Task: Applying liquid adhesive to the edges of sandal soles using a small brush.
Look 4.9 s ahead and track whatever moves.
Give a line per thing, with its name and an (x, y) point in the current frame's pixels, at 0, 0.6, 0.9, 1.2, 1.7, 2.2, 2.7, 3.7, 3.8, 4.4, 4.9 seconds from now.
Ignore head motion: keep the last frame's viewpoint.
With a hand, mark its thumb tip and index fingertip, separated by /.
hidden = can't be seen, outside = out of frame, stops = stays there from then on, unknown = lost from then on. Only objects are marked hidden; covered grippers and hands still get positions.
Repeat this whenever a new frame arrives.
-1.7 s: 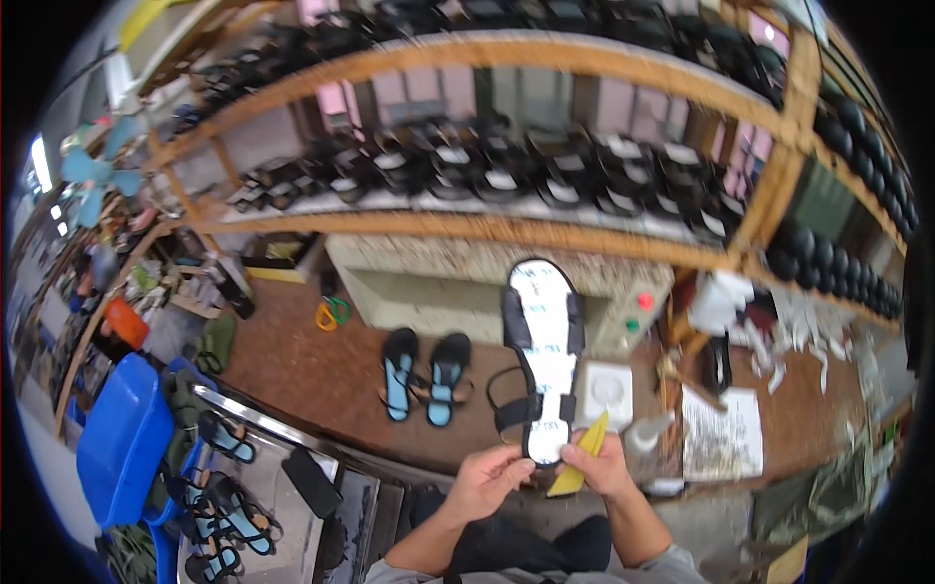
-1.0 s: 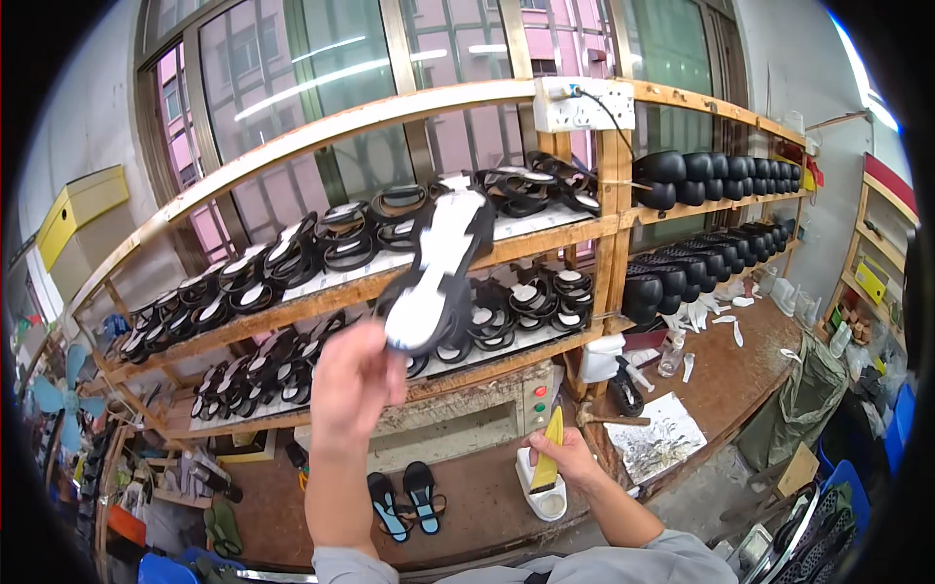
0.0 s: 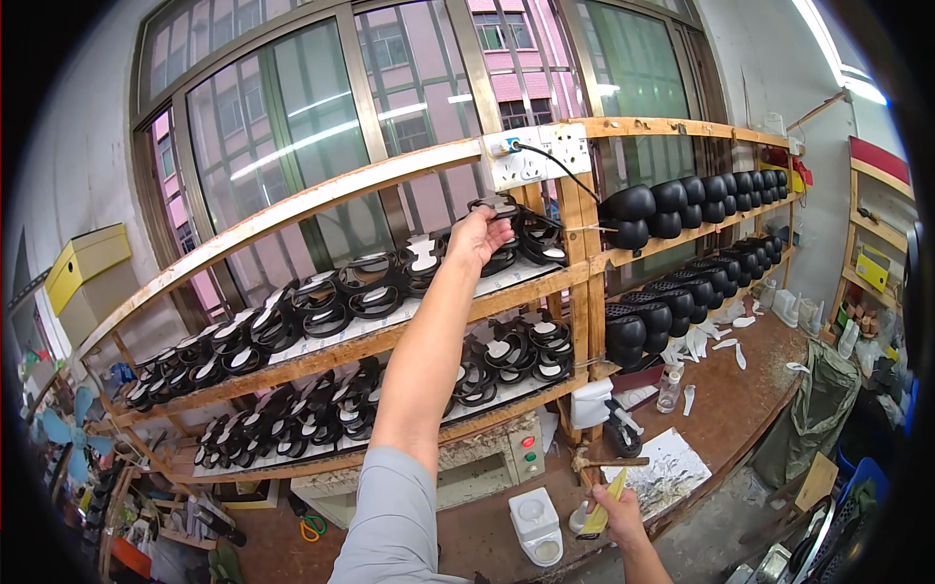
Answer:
yellow glue brush: (605, 504) (604, 516) (598, 508) (564, 502) (532, 502) (483, 495) (548, 568) (417, 542) (431, 532) (511, 540) (524, 575)
black sandal with white underside: (497, 209) (479, 222) (479, 222) (479, 222) (479, 222) hidden hidden hidden hidden hidden hidden
black sandal with blue insole and white underside: (383, 554) (383, 554) (383, 554) (383, 554) (409, 534) (419, 537) (388, 521) (416, 575) (419, 570) outside outside
black sandal with blue insole: (419, 545) (419, 545) (419, 545) (419, 545) (433, 571) (439, 579) (408, 560) outside outside (391, 575) (391, 575)
left hand: (492, 210)/(495, 213) (482, 240)/(498, 255) (524, 511)/(534, 515) (421, 579)/(414, 573) (412, 537)/(412, 544) (392, 531)/(401, 534) (358, 529)/(366, 530) outside/(399, 579) outside/(405, 579) outside outside
right hand: (599, 489)/(592, 494) (600, 500)/(593, 507) (604, 492)/(594, 495) (569, 499)/(561, 498) (528, 509)/(522, 496) (480, 501)/(474, 487) (550, 575)/(543, 560) (411, 549)/(407, 531) (426, 538)/(422, 522) (514, 538)/(511, 551) (522, 580)/(513, 566)

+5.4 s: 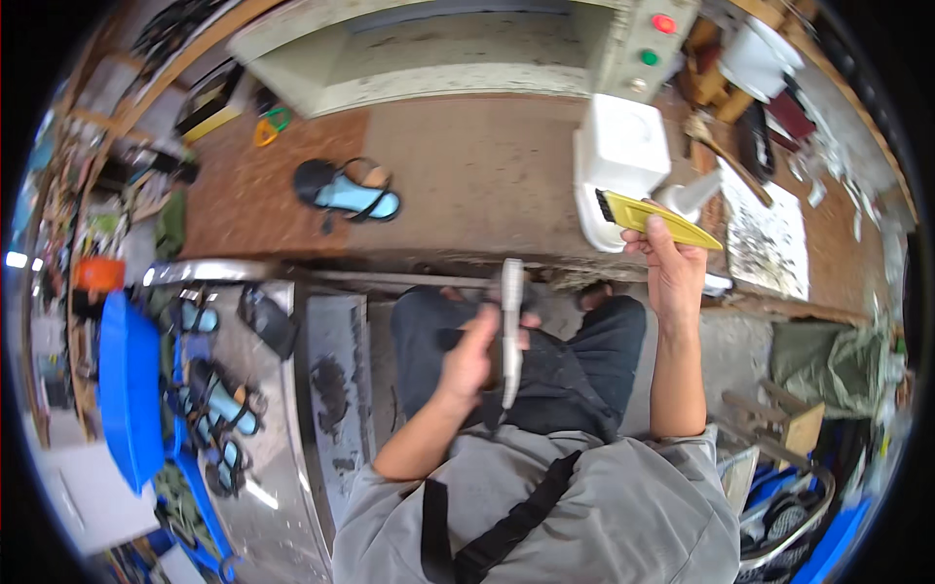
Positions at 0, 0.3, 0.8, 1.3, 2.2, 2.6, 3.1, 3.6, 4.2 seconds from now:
yellow glue brush: (657, 220) (665, 235) (651, 240) (663, 269) (634, 383) (631, 388) (637, 425) (640, 455) (659, 448)
black sandal with blue insole and white underside: (508, 336) (497, 295) (518, 279) (542, 279) (541, 359) (544, 365) (557, 364) (567, 366) (569, 375)
left hand: (483, 305)/(521, 301) (470, 258)/(507, 255) (490, 246)/(525, 245) (510, 240)/(560, 249) (508, 319)/(571, 323) (508, 319)/(572, 322) (519, 315)/(574, 302) (517, 316)/(584, 314) (526, 331)/(587, 320)
right hand: (656, 218)/(643, 206) (653, 233)/(651, 228) (636, 238)/(636, 233) (649, 273)/(650, 260) (611, 393)/(621, 371) (615, 394)/(625, 376) (615, 428)/(633, 415) (619, 455)/(634, 442) (641, 457)/(650, 439)

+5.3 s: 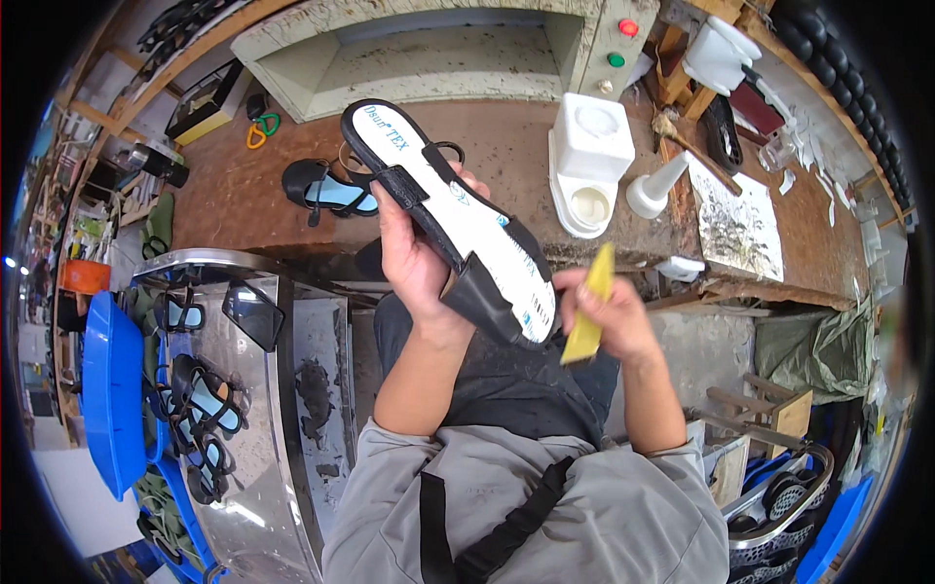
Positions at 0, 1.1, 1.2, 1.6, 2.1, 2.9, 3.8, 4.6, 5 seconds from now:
yellow glue brush: (589, 305) (631, 253) (641, 242) (619, 223) (624, 222) (609, 325) (603, 416) (615, 446) (629, 384)
black sandal with blue insole and white underside: (451, 223) (441, 197) (443, 197) (456, 202) (466, 209) (501, 284) (494, 325) (500, 332) (507, 333)
left hand: (371, 194)/(437, 159) (479, 229)/(478, 232) (473, 223)/(472, 226) (462, 218)/(473, 222) (468, 248)/(477, 244) (497, 383)/(524, 357) (486, 408)/(522, 368) (494, 400)/(531, 369) (498, 426)/(529, 398)
right hand: (586, 284)/(569, 296) (620, 243)/(607, 252) (637, 229)/(624, 233) (605, 222)/(606, 218) (611, 221)/(609, 221) (583, 336)/(588, 317) (576, 435)/(592, 400) (592, 455)/(602, 433) (610, 402)/(611, 381)

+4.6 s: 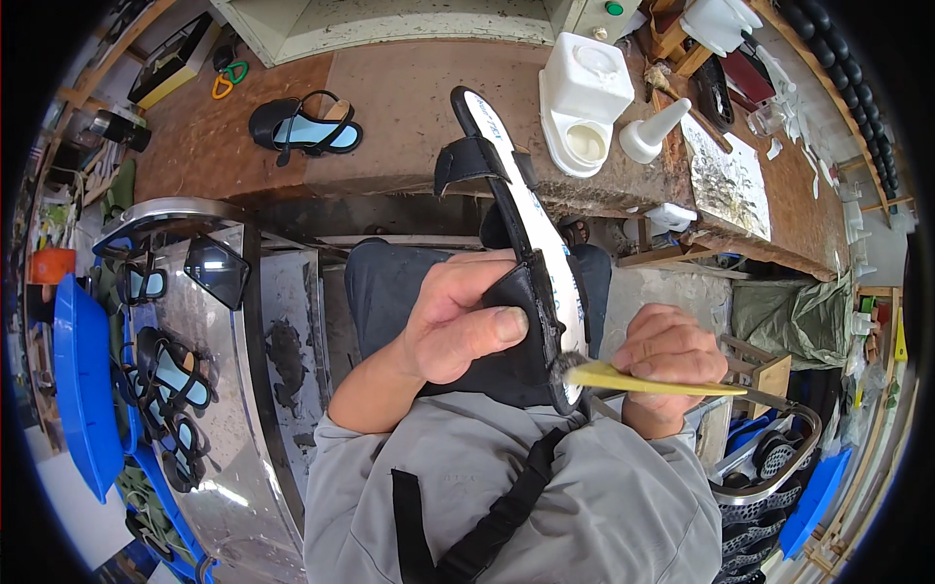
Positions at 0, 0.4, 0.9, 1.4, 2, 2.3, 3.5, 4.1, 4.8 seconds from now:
yellow glue brush: (650, 383) (670, 307) (663, 351) (641, 376) (637, 197) (615, 222) (621, 160) (646, 170) (679, 255)
black sandal with blue insole and white underside: (516, 251) (526, 250) (520, 239) (446, 202) (460, 280) (445, 217) (505, 182) (553, 204) (582, 229)
left hand: (516, 331)/(549, 297) (524, 362)/(552, 330) (512, 341)/(541, 315) (466, 291)/(486, 260) (361, 288)/(390, 319) (302, 177)/(336, 147) (486, 173)/(506, 153) (530, 215)/(555, 176) (574, 234)/(578, 193)
right hand: (625, 395)/(634, 369) (650, 328)/(651, 303) (645, 369)/(641, 339) (642, 397)/(624, 369) (638, 168)/(603, 167) (600, 189)/(592, 202) (615, 161)/(611, 160) (629, 174)/(633, 159) (662, 263)/(666, 246)

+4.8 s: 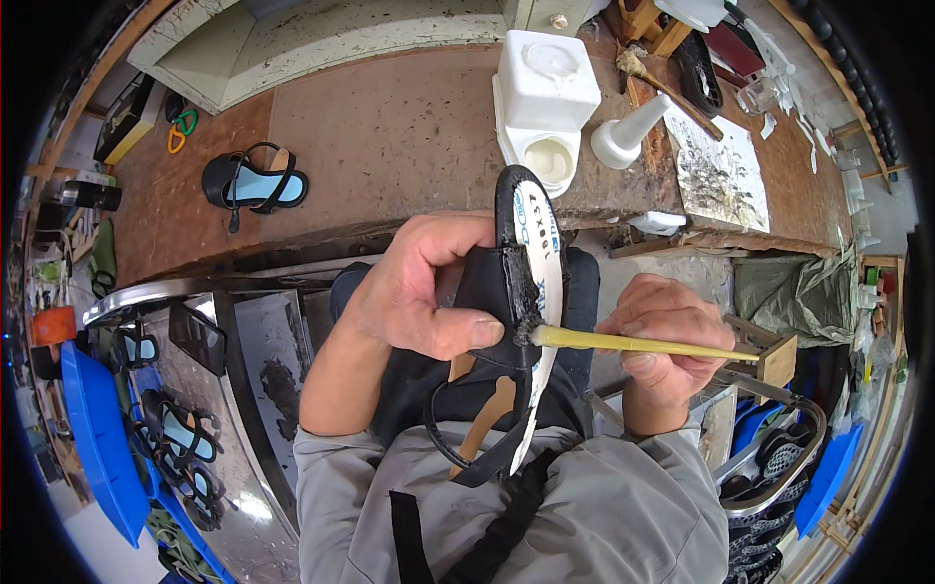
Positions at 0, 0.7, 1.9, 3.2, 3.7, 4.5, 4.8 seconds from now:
yellow glue brush: (640, 345) (670, 302) (642, 399) (635, 392) (599, 301) (550, 302) (545, 309)
black sandal with blue insole and white underside: (519, 321) (508, 326) (516, 323) (487, 346) (445, 321) (368, 170) (359, 190)
left hand: (499, 347)/(521, 262) (485, 338)/(509, 220) (511, 291)/(506, 204) (475, 311)/(467, 228) (402, 360)/(416, 216) (372, 349)/(404, 225) (401, 291)/(435, 186)
right hand: (617, 356)/(625, 332) (665, 305)/(658, 293) (619, 407)/(631, 381) (613, 412)/(622, 378) (589, 315)/(585, 273) (523, 278)/(515, 298) (517, 277)/(504, 294)

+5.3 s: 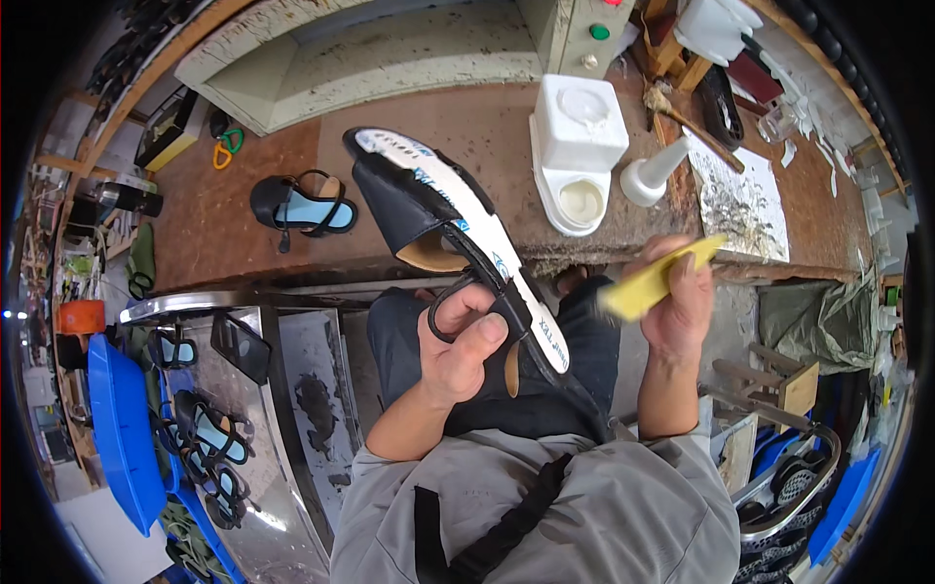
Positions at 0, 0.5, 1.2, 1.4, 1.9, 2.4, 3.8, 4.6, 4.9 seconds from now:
yellow glue brush: (660, 277) (626, 362) (657, 408) (662, 421) (671, 356) (688, 343) (850, 118) (780, 139) (718, 100)
black sandal with blue insole and white underside: (456, 248) (484, 270) (509, 290) (518, 308) (526, 326) (500, 313) hidden hidden hidden
black sandal with blue insole: (304, 206) (304, 206) (304, 206) (304, 206) (304, 206) (304, 206) (304, 206) (304, 206) (287, 198)
left hand: (495, 324)/(505, 325) (516, 360)/(513, 359) (529, 400)/(521, 397) (544, 418)/(526, 416) (541, 438)/(523, 436) (516, 416)/(512, 409) unknown
right hand: (679, 264)/(650, 256) (598, 370)/(611, 345) (639, 426)/(642, 404) (644, 436)/(647, 416) (652, 369)/(657, 345) (699, 340)/(686, 326) (844, 73)/(813, 68) (808, 114)/(773, 110) (728, 96)/(705, 92)

